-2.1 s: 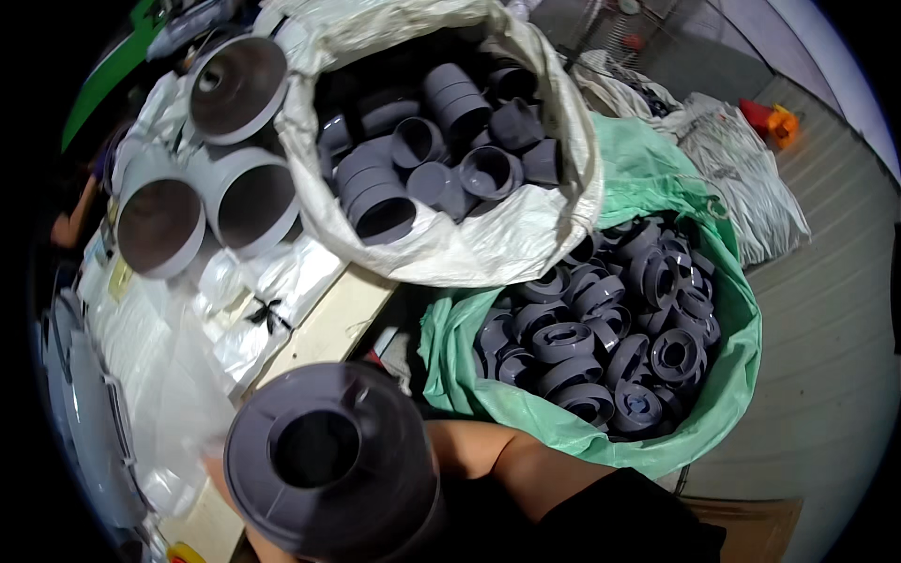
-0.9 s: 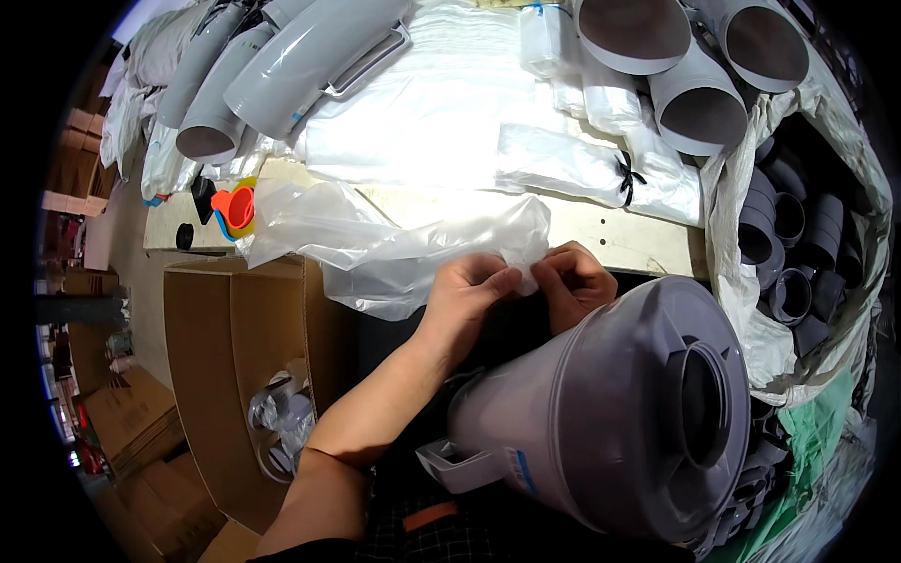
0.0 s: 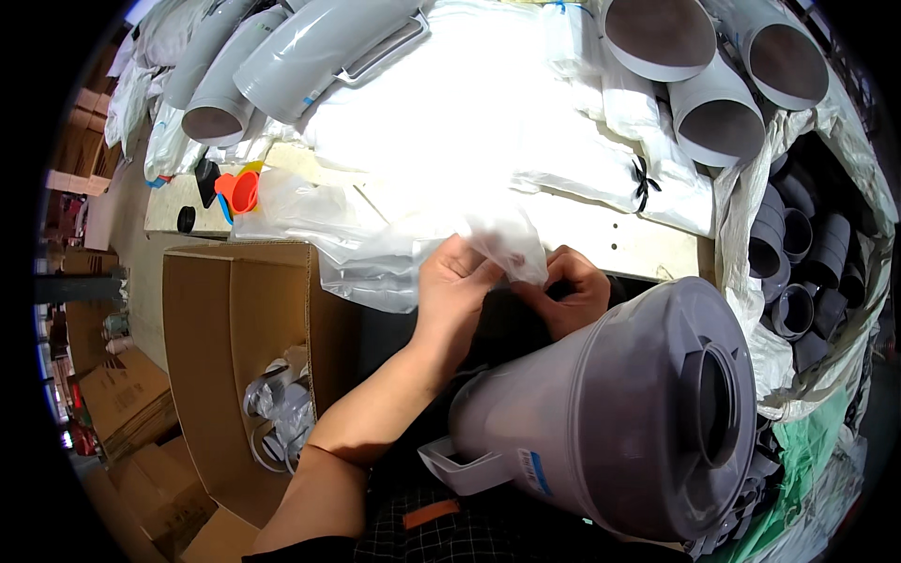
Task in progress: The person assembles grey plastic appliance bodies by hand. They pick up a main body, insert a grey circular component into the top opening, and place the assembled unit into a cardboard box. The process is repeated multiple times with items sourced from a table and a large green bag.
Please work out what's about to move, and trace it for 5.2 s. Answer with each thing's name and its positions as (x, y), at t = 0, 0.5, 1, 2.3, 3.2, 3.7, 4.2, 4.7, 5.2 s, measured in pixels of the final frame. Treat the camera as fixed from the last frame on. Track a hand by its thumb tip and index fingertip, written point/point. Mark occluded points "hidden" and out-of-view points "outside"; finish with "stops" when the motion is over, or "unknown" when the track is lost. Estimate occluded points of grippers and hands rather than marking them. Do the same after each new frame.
grey flask with dark base: (602, 412) (601, 409) (600, 400) (592, 429) (605, 405) (606, 423) (605, 362) (555, 321) (244, 377)
clear plastic bag: (387, 239) (382, 246) (335, 217) (481, 224) (426, 230) (414, 236) (547, 230) (606, 246) (225, 365)
left hand: (508, 258)/(505, 240) (504, 268)/(499, 245) (440, 249)/(372, 227) (483, 232)/(488, 218) (540, 283)/(514, 235) (544, 297)/(523, 280) (446, 370)/(428, 325) (411, 451)/(410, 445) (357, 424)/(368, 421)
right hand: (518, 286)/(544, 291) (506, 295)/(513, 264) (517, 277)/(529, 264) (558, 272)/(576, 239) (615, 278)/(613, 281) (611, 278)/(617, 261) (687, 300)/(699, 270) (556, 395)/(587, 351) (315, 381)/(311, 328)

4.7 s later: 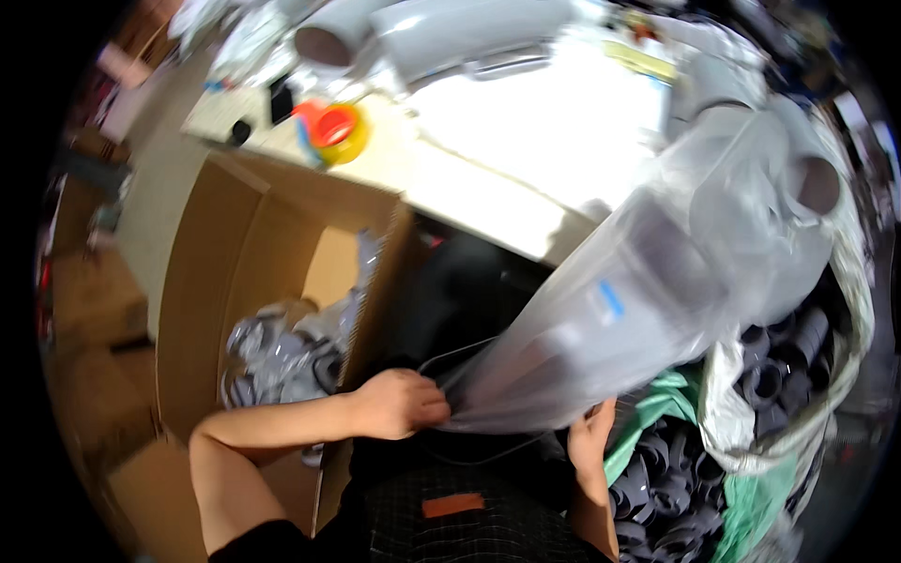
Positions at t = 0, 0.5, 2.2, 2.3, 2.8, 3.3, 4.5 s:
grey flask with dark base: (591, 331) (276, 302) hidden hidden hidden hidden hidden
clear plastic bag: (648, 281) (257, 283) hidden hidden hidden hidden hidden
light grey flask body: hidden hidden (519, 367) (554, 313) (583, 312) (550, 369) (561, 405)
dark grey cup lid: hidden hidden (769, 303) (743, 322) (730, 376) (579, 452) hidden
left hand: (434, 420)/(437, 413) (402, 378)/(405, 379) (420, 274)/(424, 258) (423, 256)/(442, 239) (444, 263)/(464, 254) (393, 288)/(468, 244) (667, 370)/(648, 239)
right hand: (567, 399)/(600, 367) (369, 326)/(373, 274) (764, 335)/(768, 330) (759, 343)/(765, 339) (685, 407)/(759, 393) (613, 439)/(629, 422) (724, 416)/(720, 329)

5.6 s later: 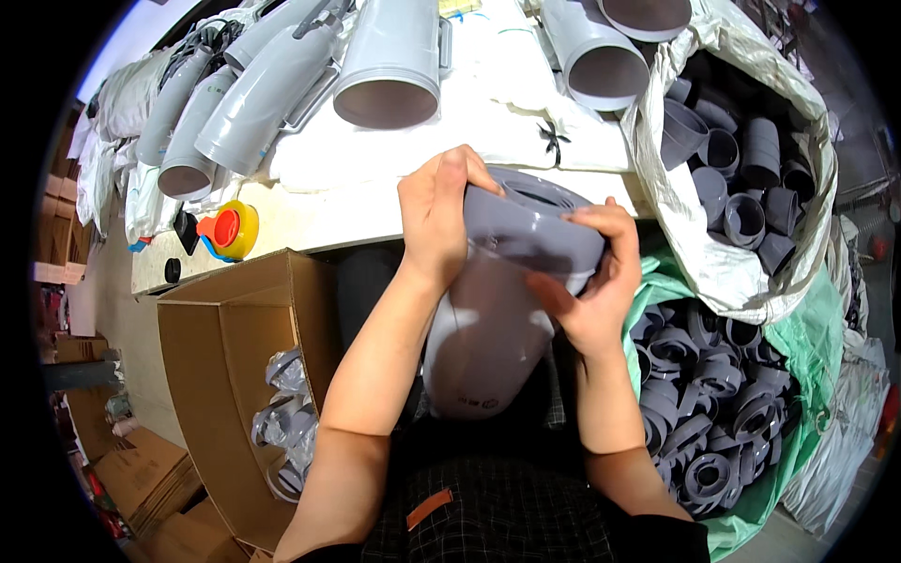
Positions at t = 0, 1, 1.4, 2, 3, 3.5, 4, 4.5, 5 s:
light grey flask body: (490, 331) (540, 344) (526, 278) (532, 338) (555, 328) (274, 359) (303, 404) hidden hidden
dark grey round base: (532, 222) (653, 302) (623, 240) (640, 301) (643, 289) hidden hidden hidden hidden
clear plastic bag: hidden hidden (394, 152) (410, 123) (559, 254) (249, 337) (304, 399) hidden hidden
light grey flask body: (391, 59) (391, 59) (391, 59) (391, 59) (391, 59) (391, 59) (391, 59) (231, 169) (401, 195)
left hand: (447, 156)/(484, 192) (439, 181)/(430, 180) (400, 153)/(396, 155) (427, 146)/(431, 160) (462, 357)/(465, 352) (418, 449)/(420, 431) (249, 393)/(254, 386) (258, 291)/(278, 265) (231, 326)/(245, 290)
right hand: (537, 272)/(579, 222) (678, 207)/(649, 212) (532, 212)/(475, 235) (460, 199)/(470, 190) (621, 312)/(641, 296) (331, 393)/(319, 324) (415, 280)/(418, 259) (309, 226)/(293, 187) (585, 203)/(588, 170)

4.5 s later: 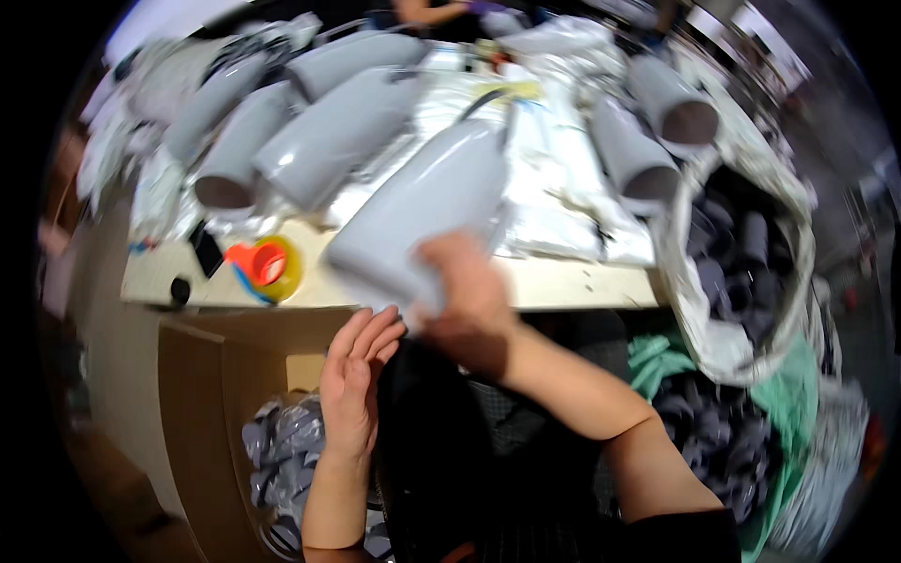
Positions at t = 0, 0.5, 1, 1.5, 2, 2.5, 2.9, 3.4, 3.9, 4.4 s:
light grey flask body: (422, 218) (445, 269) (474, 292) (483, 320) (501, 365) (524, 371) (570, 369) (551, 422) (554, 409) (592, 426)
dark grey cup lid: (700, 226) (700, 226) (701, 260) (695, 288) (666, 395) hidden hidden hidden hidden hidden
dark grey round base: hidden hidden hidden hidden hidden (652, 470) (740, 357) (646, 329) (656, 320) (689, 399)
dark grey cup lid: hidden (721, 254) (691, 251) (691, 236) stops
left hand: (352, 349)/(363, 323) (309, 384)/(322, 344) (367, 353)/(385, 320) (379, 361)/(386, 329) (332, 352)/(347, 306) (602, 250)/(577, 302) (679, 327)/(633, 238) (646, 364)/(575, 256) (635, 359)/(611, 294) (547, 414)/(544, 423)
right hand: (428, 292)/(427, 250) (644, 295)/(647, 269) (705, 265)/(714, 268) (716, 288)/(696, 269) (675, 400)/(666, 370) (644, 474)/(660, 461) (719, 376)/(733, 372) (691, 365)/(659, 288) (635, 368)/(679, 317) (730, 351)/(711, 362)

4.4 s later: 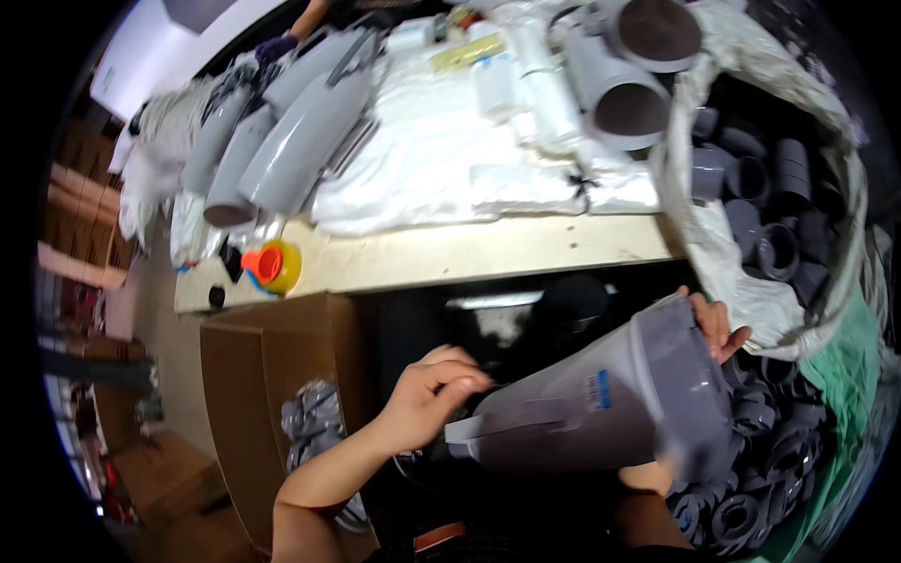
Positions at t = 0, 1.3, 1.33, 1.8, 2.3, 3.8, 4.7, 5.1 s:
light grey flask body: (570, 408) (565, 371) (569, 371) (492, 334) (259, 362) hidden hidden hidden
dark grey round base: (686, 387) (667, 301) (672, 301) (504, 216) hidden hidden hidden hidden
clear plastic bag: hidden (511, 227) (512, 221) (501, 279) (241, 356) hidden hidden hidden
light grey flask body: (652, 31) (652, 31) (652, 31) (652, 31) (652, 31) (479, 371) (392, 323) (443, 330)
dark grey cup lid: (708, 173) (708, 173) (708, 173) (708, 173) (708, 173) (712, 176) (578, 413) hidden
left hand: (474, 394)/(478, 404) (525, 281)/(524, 272) (539, 270)/(536, 253) (447, 473)/(456, 465) (242, 367)/(248, 362) (396, 336)/(395, 325) (240, 322)/(278, 281) (434, 243)/(413, 266)
right hand: (745, 325)/(718, 339) (674, 239)/(666, 232) (687, 241)/(675, 235) (529, 410)/(537, 370) (360, 355)/(352, 336) (707, 186)/(718, 172) (611, 402)/(624, 367) (748, 419)/(760, 402)

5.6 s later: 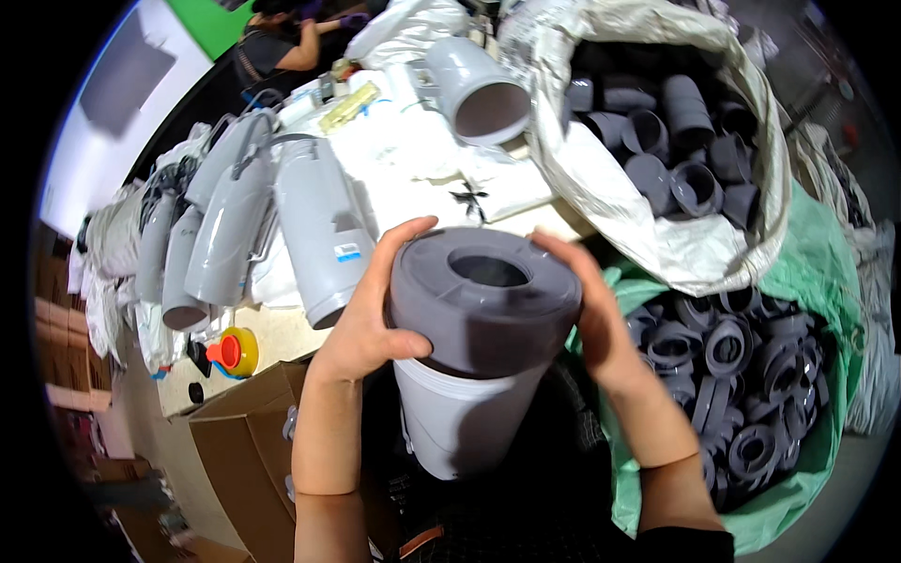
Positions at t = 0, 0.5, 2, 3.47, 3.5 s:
light grey flask body: (465, 401) (459, 413) (557, 394) (539, 375) (520, 370)
dark grey round base: (484, 296) (443, 315) (586, 333) (587, 320) (566, 309)
left hand: (435, 353)/(427, 219) (424, 382)/(379, 274) (415, 293)/(419, 294) (423, 423)/(432, 426) (406, 432)/(415, 433)
right hand: (598, 301)/(557, 229) (498, 353)/(526, 259) (634, 267)/(614, 287) (554, 362)/(583, 326) (542, 378)/(569, 338)

